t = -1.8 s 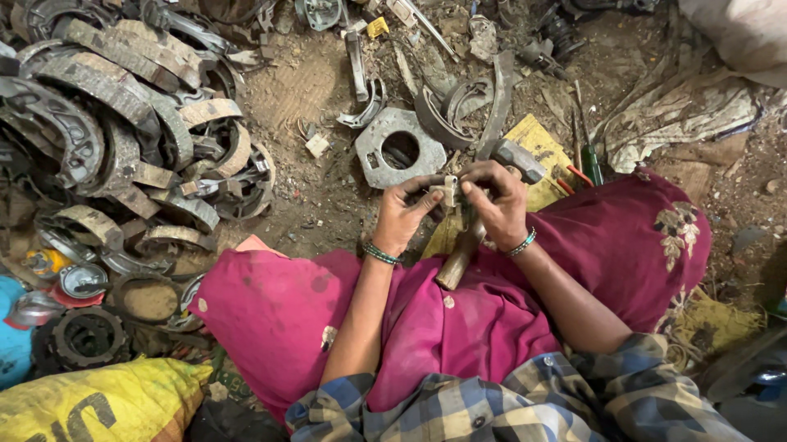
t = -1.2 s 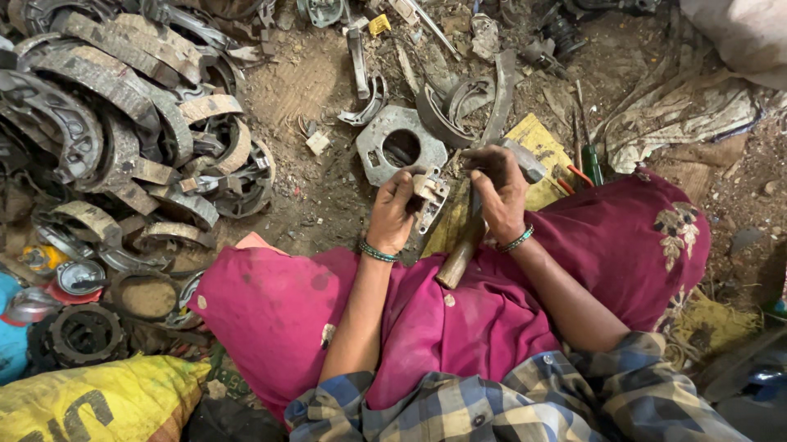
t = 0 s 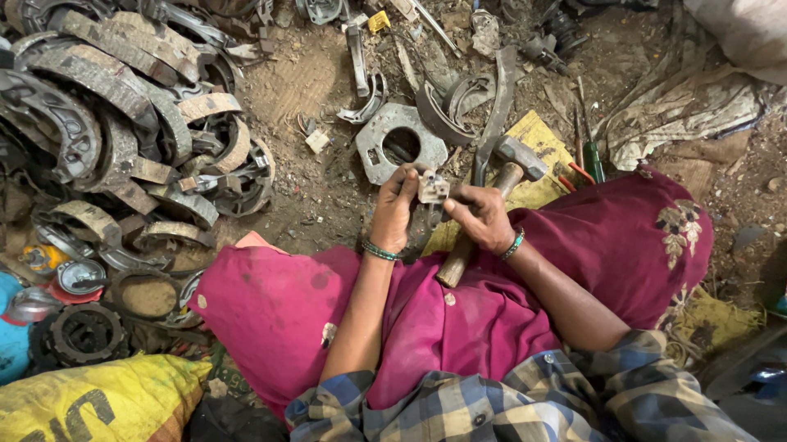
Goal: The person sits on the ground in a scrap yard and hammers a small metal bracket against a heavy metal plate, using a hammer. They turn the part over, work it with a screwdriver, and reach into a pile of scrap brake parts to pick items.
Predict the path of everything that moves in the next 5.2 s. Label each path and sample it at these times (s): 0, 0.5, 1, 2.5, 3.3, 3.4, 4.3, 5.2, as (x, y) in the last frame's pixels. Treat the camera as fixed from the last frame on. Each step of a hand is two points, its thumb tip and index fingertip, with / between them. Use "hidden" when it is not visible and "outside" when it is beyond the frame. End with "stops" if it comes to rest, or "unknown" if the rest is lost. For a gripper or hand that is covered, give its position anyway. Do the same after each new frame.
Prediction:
small metal bracket: (433, 190) (434, 186) (430, 177) (430, 181) (431, 180) (433, 180) (449, 171) (450, 156)
left hand: (413, 173)/(427, 171) (418, 176)/(421, 167) (418, 174)/(415, 163) (407, 166)/(414, 175) (425, 177)/(420, 169) (423, 180)/(422, 168) (371, 165)/(382, 157) (374, 168)/(387, 164)
right hand: (448, 203)/(446, 205) (450, 193)/(445, 198) (447, 188)/(439, 187) (451, 183)/(447, 192) (451, 179)/(446, 187) (454, 176)/(442, 184) (447, 186)/(464, 181) (456, 177)/(468, 170)

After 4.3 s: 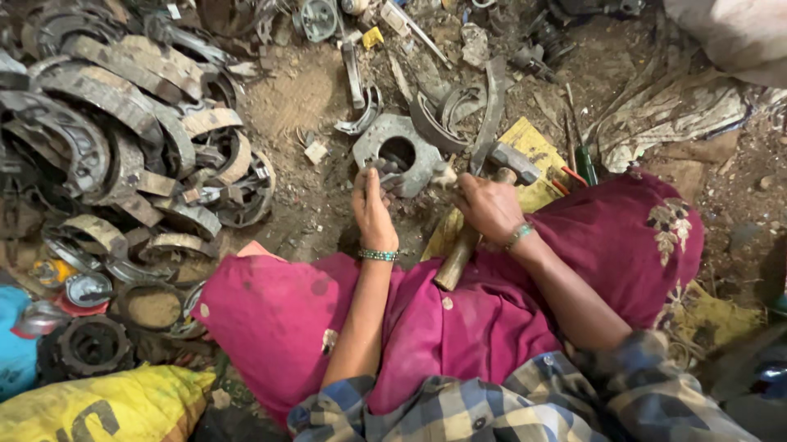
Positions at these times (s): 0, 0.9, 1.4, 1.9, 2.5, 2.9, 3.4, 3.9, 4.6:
small metal bracket: (446, 177) (446, 162) (474, 163) (456, 169) (438, 189) (434, 192) (404, 198) (381, 201) (380, 194)
left hand: (369, 173)/(380, 165) (373, 176)/(386, 172) (376, 179)/(389, 174) (387, 171)/(399, 162) (418, 186)/(429, 166) (416, 187)/(426, 170) (384, 188)/(398, 176) (359, 175)/(390, 178) (361, 164)/(384, 164)
right hand: (445, 192)/(462, 186) (453, 182)/(465, 175) (477, 191)/(486, 177) (472, 170)/(456, 188) (454, 193)/(448, 211) (447, 191)/(426, 211) (445, 203)/(439, 213) (598, 145)/(600, 145) (560, 165)/(567, 161)

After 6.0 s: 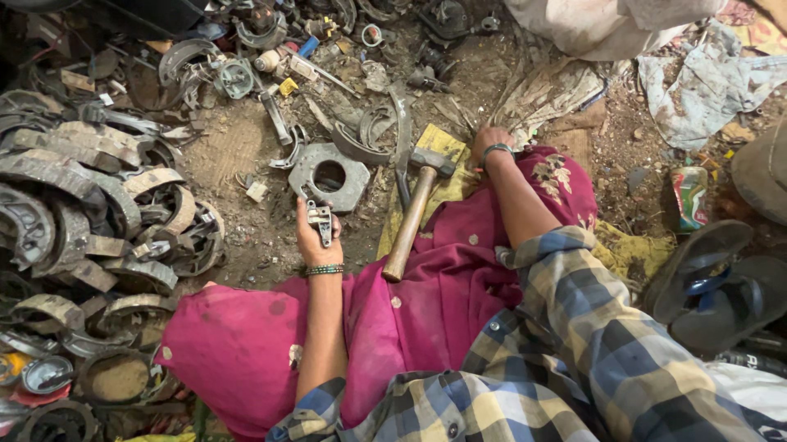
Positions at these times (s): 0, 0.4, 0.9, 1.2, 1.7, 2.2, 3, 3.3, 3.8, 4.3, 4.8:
small metal bracket: (320, 222) (318, 226) (312, 233) (308, 234) (304, 235) (309, 234) (342, 174) (340, 172) (344, 168) (343, 180) (359, 166)
short green-handled screwdriver: hidden hidden hidden hidden hidden hidden (190, 402) (190, 402) (190, 402) (190, 402) (224, 384)
long green-handled screwdriver: (467, 124) (476, 103) (452, 116) stops
red-handled pliers: (485, 164) (485, 164) (485, 164) (485, 164) (485, 164) (482, 149) (490, 127) (493, 117) (484, 132) (472, 151) (472, 151)
left hand: (294, 198)/(315, 198) (293, 201)/(314, 201) (288, 209)/(309, 209) (286, 210)/(306, 210) (281, 212)/(300, 214) (285, 213)/(304, 213) (313, 149)/(340, 175) (306, 147)/(321, 144) (297, 140)/(325, 144) (269, 149)/(298, 151) (307, 150)/(335, 154)
right hand: (473, 148)/(482, 138) (477, 118)/(479, 97) (532, 116)/(530, 107) (538, 172)/(536, 151) (593, 126)/(587, 124) (479, 173)/(482, 170) (470, 127)/(506, 120) (479, 148)/(489, 138) (390, 148)/(387, 150) (264, 371)/(224, 384) (287, 355)/(269, 351)

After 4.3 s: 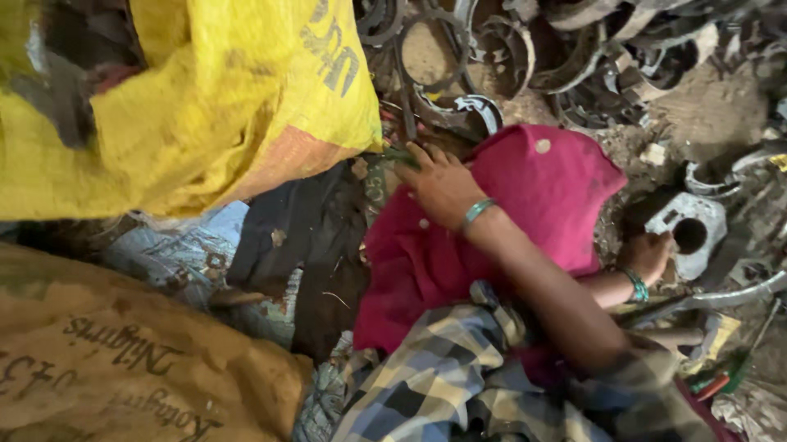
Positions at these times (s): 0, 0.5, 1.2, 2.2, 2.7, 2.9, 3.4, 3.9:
small metal bracket: (668, 268) (669, 270) (643, 248) (576, 252) (572, 248) stops
short green-handled screwdriver: (396, 156) (402, 168) (624, 270) (645, 325) (628, 320) (624, 311) (632, 310) (646, 316)
left hand: (708, 186)/(695, 211) (685, 213)/(673, 238) (667, 201)/(659, 229) (610, 219)/(589, 249) (607, 225)/(584, 246) (605, 214)/(583, 240) (601, 207)/(581, 237) (598, 211)/(561, 234)
right hand: (417, 202)/(394, 163) (421, 211)/(418, 189) (618, 296)/(608, 278) (598, 321)/(615, 315) (583, 312)/(596, 312) (577, 309)/(591, 309) (585, 309)/(604, 306) (602, 312)/(618, 309)

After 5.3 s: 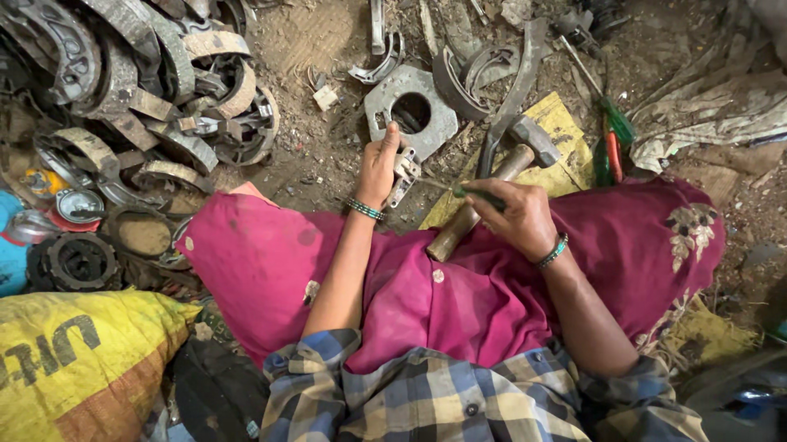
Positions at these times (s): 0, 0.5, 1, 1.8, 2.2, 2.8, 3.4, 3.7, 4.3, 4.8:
small metal bracket: (405, 174) (407, 174) (410, 171) (407, 180) (416, 181) (400, 169) (395, 159) (401, 162) (403, 176) (405, 179)
short green-handled screwdriver: (460, 192) (485, 166) (459, 184) (465, 200) (466, 204) (445, 196) (456, 180) (450, 183) (451, 191) (448, 195)
left hand: (393, 127)/(399, 162) (391, 129)/(414, 155) (395, 128)/(398, 160) (392, 139)/(418, 168) (417, 148)/(429, 179) (374, 126)/(403, 154) (366, 121)/(389, 135) (378, 123)/(403, 144) (400, 129)/(394, 159) (402, 128)/(392, 165)
right hand: (469, 202)/(467, 182) (490, 173)/(493, 158) (466, 193)/(469, 178) (476, 204)/(475, 193) (475, 209)/(474, 194) (450, 208)/(456, 192) (462, 194)/(468, 177) (457, 196)/(462, 179) (462, 187)/(463, 195) (458, 210)/(458, 193)

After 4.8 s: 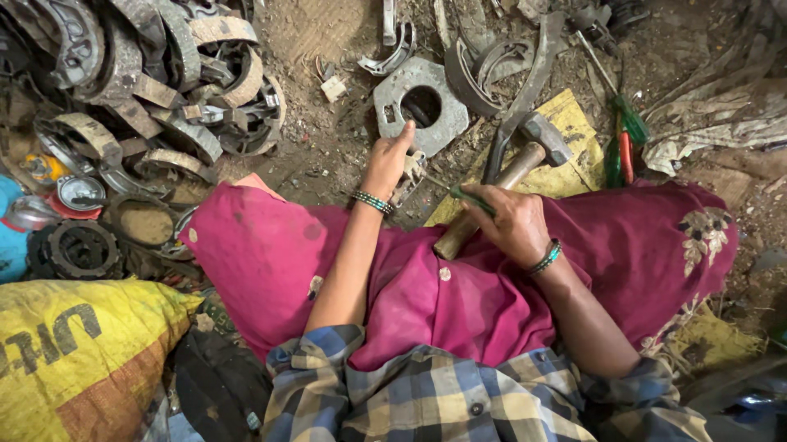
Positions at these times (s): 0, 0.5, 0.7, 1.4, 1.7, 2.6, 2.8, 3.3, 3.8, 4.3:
small metal bracket: (412, 173) (406, 173) (406, 170) (411, 165) (413, 164) (411, 170) (414, 173) (418, 184) (410, 191) (411, 179)
short green-handled screwdriver: (456, 192) (456, 190) (456, 187) (457, 183) (498, 158) (460, 187) (459, 186) (461, 197) (473, 200) (487, 174)
left hand: (411, 121)/(398, 159) (400, 121)/(391, 160) (398, 119)/(390, 158) (396, 119)/(400, 157) (392, 115)/(409, 152) (389, 119)/(415, 146) (394, 121)/(416, 148) (423, 138)/(409, 174) (418, 141)/(419, 176) (404, 125)/(422, 159)
right hand: (466, 207)/(467, 190) (465, 204)/(466, 186) (466, 201)/(466, 184) (475, 186)/(478, 176) (509, 170)/(516, 157) (467, 202)/(474, 183) (467, 200)/(473, 182) (467, 213)/(471, 197) (488, 213)/(481, 194) (499, 184)/(499, 165)

